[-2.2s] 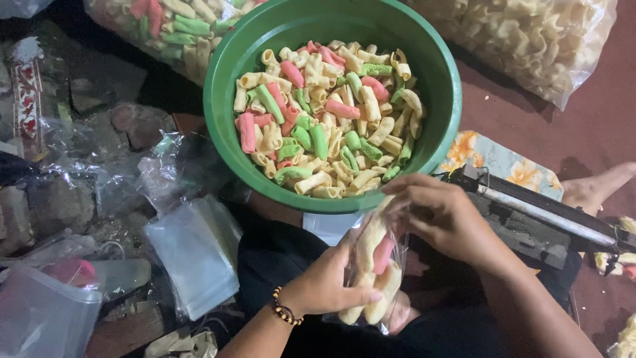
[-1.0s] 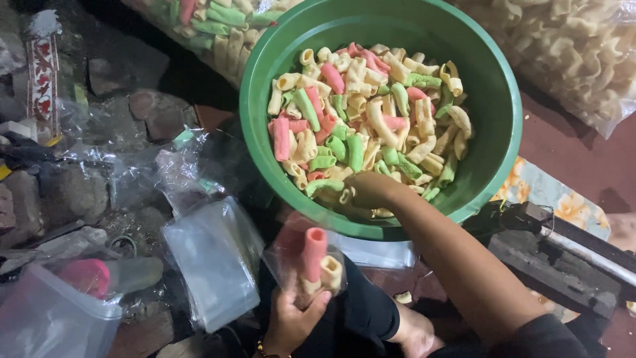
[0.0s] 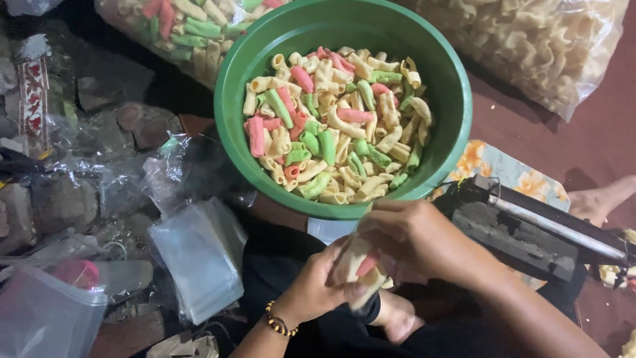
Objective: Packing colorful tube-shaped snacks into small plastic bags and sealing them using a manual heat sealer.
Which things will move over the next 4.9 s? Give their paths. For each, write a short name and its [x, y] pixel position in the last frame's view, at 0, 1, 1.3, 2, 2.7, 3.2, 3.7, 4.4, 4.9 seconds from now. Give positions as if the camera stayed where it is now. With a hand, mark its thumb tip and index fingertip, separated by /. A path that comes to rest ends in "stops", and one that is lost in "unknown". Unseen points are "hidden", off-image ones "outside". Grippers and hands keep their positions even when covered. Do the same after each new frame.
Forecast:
small clear bag of pink and cream snacks: [362, 268] [487, 275] [489, 304] [489, 272] [487, 272] [524, 310] [460, 347] outside outside
left hand: [367, 289]/[360, 241] [460, 281]/[463, 275] [455, 274]/[471, 268] [486, 219]/[483, 220] [475, 215]/[475, 216] [524, 291]/[527, 285] [497, 319]/[520, 300] [382, 266]/[387, 247] [383, 260]/[386, 250]
right hand: [386, 261]/[362, 237] [530, 306]/[534, 309] [540, 336]/[535, 311] [548, 246]/[543, 245] [548, 238]/[545, 240] [527, 290]/[532, 283] outside/[467, 320] outside [503, 313]/[490, 304]

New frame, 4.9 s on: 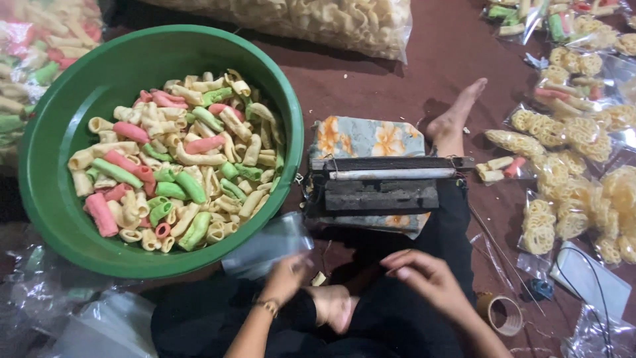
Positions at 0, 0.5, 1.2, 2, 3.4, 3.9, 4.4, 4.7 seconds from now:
small clear plastic bag: [296, 257] [301, 313] [235, 321] [145, 332] [254, 200] [230, 284] [210, 338] [237, 329]
handful of pink and cream tube snacks: hidden hidden hidden [202, 142] [311, 181] [332, 216] [326, 244] [318, 288]
left hand: [308, 266]/[309, 255] [286, 326]/[291, 297] [208, 340]/[203, 332] [132, 308]/[152, 289] [225, 285]/[217, 259] [191, 306]/[184, 263] [182, 322]/[194, 297] [206, 320]/[208, 310]
right hand: [402, 273]/[391, 269] [333, 318]/[328, 316] [226, 258]/[222, 237] [220, 163]/[219, 145] [306, 210]/[307, 179] [327, 259]/[328, 215] [333, 296]/[311, 244] [337, 349]/[300, 293]

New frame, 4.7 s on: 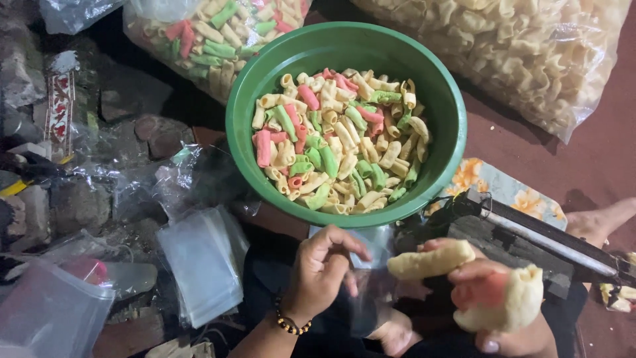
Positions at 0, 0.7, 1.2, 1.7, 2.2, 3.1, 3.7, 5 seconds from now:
small clear plastic bag: [370, 280] [390, 268] [392, 252] [383, 259] [386, 269] [323, 289] [312, 260] [413, 330]
handful of pink and cream tube snacks: [475, 283] [409, 277] [388, 250] [384, 249] [385, 264] [321, 290] [312, 265] [397, 328]
wide cream tube snack: hidden hidden hidden hidden hidden hidden [345, 158] [507, 303]
left hand: [342, 260]/[356, 253] [367, 267]/[383, 242] [384, 283]/[396, 261] [364, 267]/[379, 232] [380, 273]/[395, 233] [319, 315]/[337, 282] [311, 285]/[314, 248] [403, 350]/[419, 310]
right hand: [477, 343]/[451, 279] [431, 311]/[424, 272] [395, 279]/[404, 227] [397, 286]/[391, 257] [396, 286]/[389, 270] [349, 167]/[347, 163] [357, 160]/[353, 149] [535, 309]/[541, 289]

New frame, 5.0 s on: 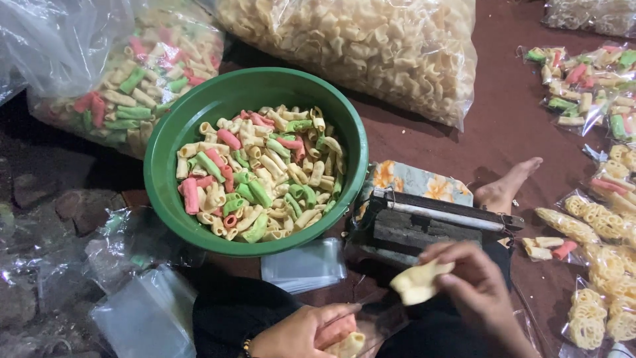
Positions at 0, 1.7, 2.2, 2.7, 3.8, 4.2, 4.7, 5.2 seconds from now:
small clear plastic bag: [356, 333] [376, 326] [367, 306] [376, 285] [389, 283] [400, 290] [406, 296] [419, 268]
handful of pink and cream tube snacks: [341, 336] [371, 345] [366, 328] [376, 305] [384, 292] [397, 292] [403, 299] [417, 280]
wide cream tube snack: [420, 281] [377, 341] [370, 299] [379, 278] [390, 281] [397, 282] [406, 290] [421, 251]
left hand: [347, 355]/[359, 312] [368, 341]/[376, 333] [354, 286]/[362, 285] [373, 274]/[379, 252] [374, 272]/[375, 263] [385, 296]/[387, 288] [381, 286]/[392, 273] [403, 226]/[403, 228]
right hand: [442, 280]/[441, 261] [531, 164]/[534, 173] [515, 178]/[543, 164] [505, 251]/[488, 232] [438, 275]/[432, 273] [438, 318]/[434, 313] [445, 324]/[440, 309] [454, 236]/[450, 235]

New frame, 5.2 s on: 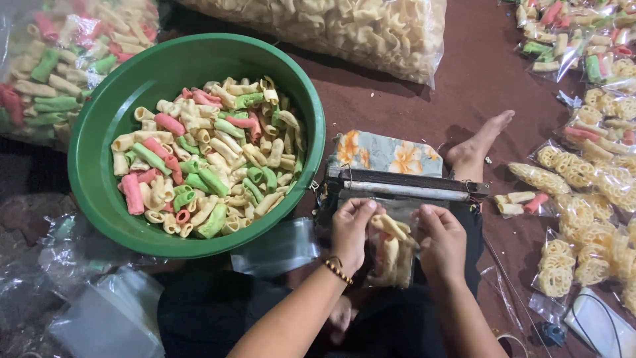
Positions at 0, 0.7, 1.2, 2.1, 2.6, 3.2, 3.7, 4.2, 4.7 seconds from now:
small clear plastic bag: [392, 246] [394, 246] [350, 284] hidden hidden hidden hidden hidden hidden
handful of pink and cream tube snacks: [390, 259] [390, 259] [344, 303] hidden hidden hidden hidden hidden hidden
wide cream tube snack: [393, 228] [397, 235] [345, 274] hidden hidden hidden hidden hidden hidden
small clear plastic bag: hidden hidden hidden hidden [302, 280] [267, 298] [224, 319] [200, 327] [260, 331]
handful of green and cream tube snacks: hidden hidden hidden hidden hidden hidden hidden [226, 153] [224, 167]
left hand: [372, 204]/[373, 205] [378, 215]/[377, 213] [290, 266]/[299, 258] [327, 276]/[322, 250] [292, 293]/[300, 280] [283, 333]/[282, 328] [204, 322]/[198, 296] [213, 355]/[218, 347] [218, 350]/[192, 322]
right hand: [425, 208]/[421, 208] [438, 219]/[437, 213] [425, 276]/[415, 261] [352, 261]/[340, 239] [274, 170]/[285, 164] [269, 168]/[268, 153] [279, 198]/[271, 182] [224, 174]/[234, 164] [222, 194]/[234, 180]

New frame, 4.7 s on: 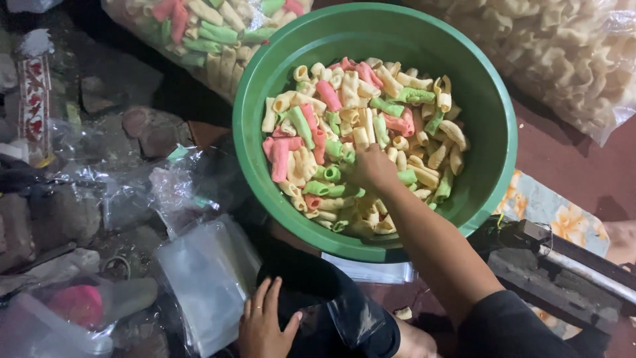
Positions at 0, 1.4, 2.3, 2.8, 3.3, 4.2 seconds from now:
small clear plastic bag: [343, 320] [383, 292] [457, 344] [432, 347] [471, 335] [482, 352]
handful of green and cream tube snacks: [358, 144] [503, 318] outside outside [471, 331] [522, 350]
left hand: [297, 320]/[281, 284] [382, 285]/[382, 277] [443, 318]/[457, 288] [433, 319]/[450, 320] outside/[498, 346] outside/[506, 319]
right hand: [348, 172]/[361, 161] [498, 355]/[491, 327] outside outside [476, 357]/[466, 319] outside/[497, 329]

